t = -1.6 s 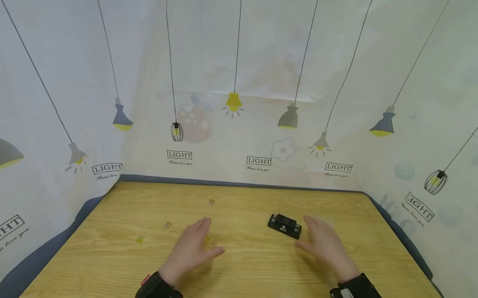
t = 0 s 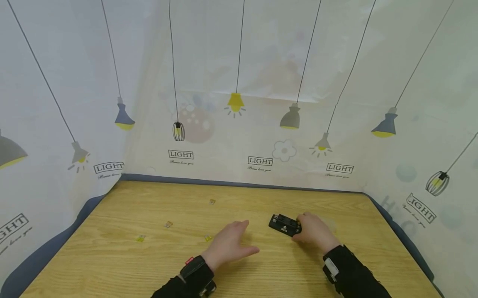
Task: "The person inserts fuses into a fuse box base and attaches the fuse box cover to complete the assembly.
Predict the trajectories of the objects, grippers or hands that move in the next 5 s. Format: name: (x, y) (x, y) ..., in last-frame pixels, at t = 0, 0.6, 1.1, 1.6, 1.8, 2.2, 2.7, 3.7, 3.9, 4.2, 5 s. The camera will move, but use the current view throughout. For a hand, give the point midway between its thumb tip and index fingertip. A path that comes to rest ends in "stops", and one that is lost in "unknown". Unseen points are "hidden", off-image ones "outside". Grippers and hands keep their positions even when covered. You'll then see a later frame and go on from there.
black fuse box base: (285, 225) (285, 225) (278, 222) (267, 230) (265, 232) (258, 238) (253, 245) (247, 242) stops
left hand: (253, 230) (259, 229) (260, 222) (258, 226) (255, 229) (248, 235) (242, 243) (235, 239) (235, 239) (235, 237) (213, 228)
right hand: (292, 227) (292, 227) (286, 223) (277, 228) (275, 230) (269, 235) (263, 242) (256, 239) stops

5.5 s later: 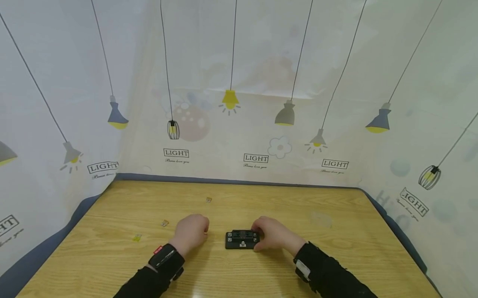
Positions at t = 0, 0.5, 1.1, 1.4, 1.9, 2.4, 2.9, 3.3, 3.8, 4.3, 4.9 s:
yellow blade fuse: hidden hidden hidden hidden hidden hidden (234, 224) (241, 225) (246, 227) (249, 228) (250, 229)
left hand: (206, 229) (208, 227) (210, 227) (209, 227) (209, 224) (220, 220) (235, 218) (243, 219) (248, 220) (251, 222) (251, 224)

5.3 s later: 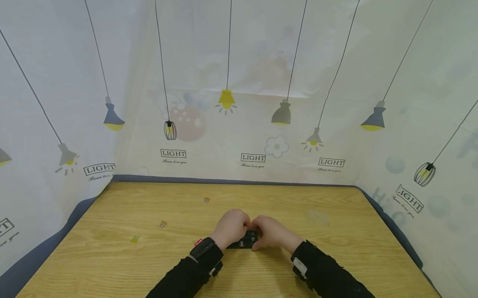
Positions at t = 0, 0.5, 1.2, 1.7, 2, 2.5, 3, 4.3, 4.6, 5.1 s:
left hand: (249, 223) (249, 222) (249, 223) (248, 224) (248, 225) (246, 226) (248, 225) (207, 217) (192, 217) (166, 223)

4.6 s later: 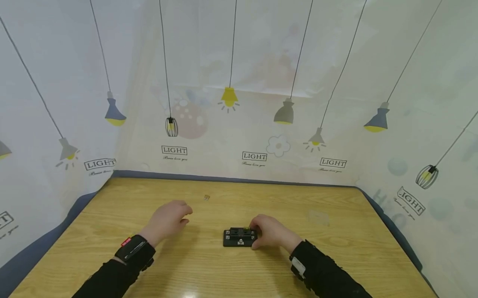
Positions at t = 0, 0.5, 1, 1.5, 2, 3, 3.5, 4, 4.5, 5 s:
left hand: (193, 214) (166, 221) (149, 227) (143, 230) (142, 233) (142, 233) (143, 232) (141, 231) (142, 229) (150, 221)

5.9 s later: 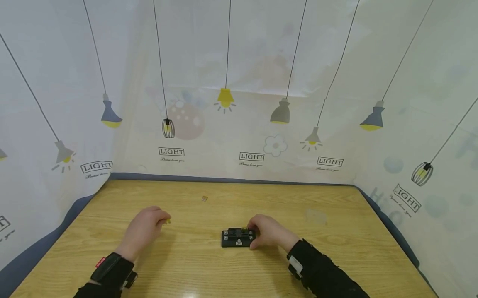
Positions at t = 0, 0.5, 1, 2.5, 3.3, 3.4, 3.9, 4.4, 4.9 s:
black fuse box base: (238, 238) (238, 238) (238, 238) (246, 238) stops
yellow blade fuse: (168, 222) (186, 223) (205, 223) hidden hidden hidden hidden hidden hidden
left hand: (172, 216) (190, 219) (208, 218) (245, 228) stops

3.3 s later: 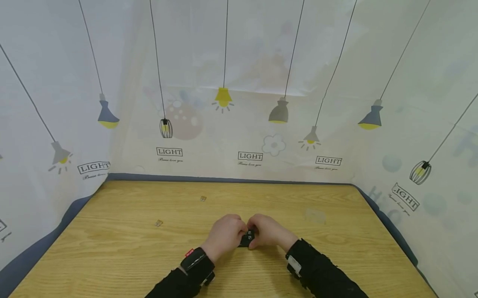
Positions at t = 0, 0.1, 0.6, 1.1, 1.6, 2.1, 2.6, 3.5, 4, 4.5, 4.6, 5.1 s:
black fuse box base: (246, 239) (246, 239) (247, 239) (247, 238) (248, 238) (251, 237) (250, 238) (240, 238) stops
left hand: (245, 227) (245, 228) (244, 228) (242, 230) (244, 230) (247, 228) (246, 228) (236, 223) (217, 215) (188, 208) (184, 207) (170, 211)

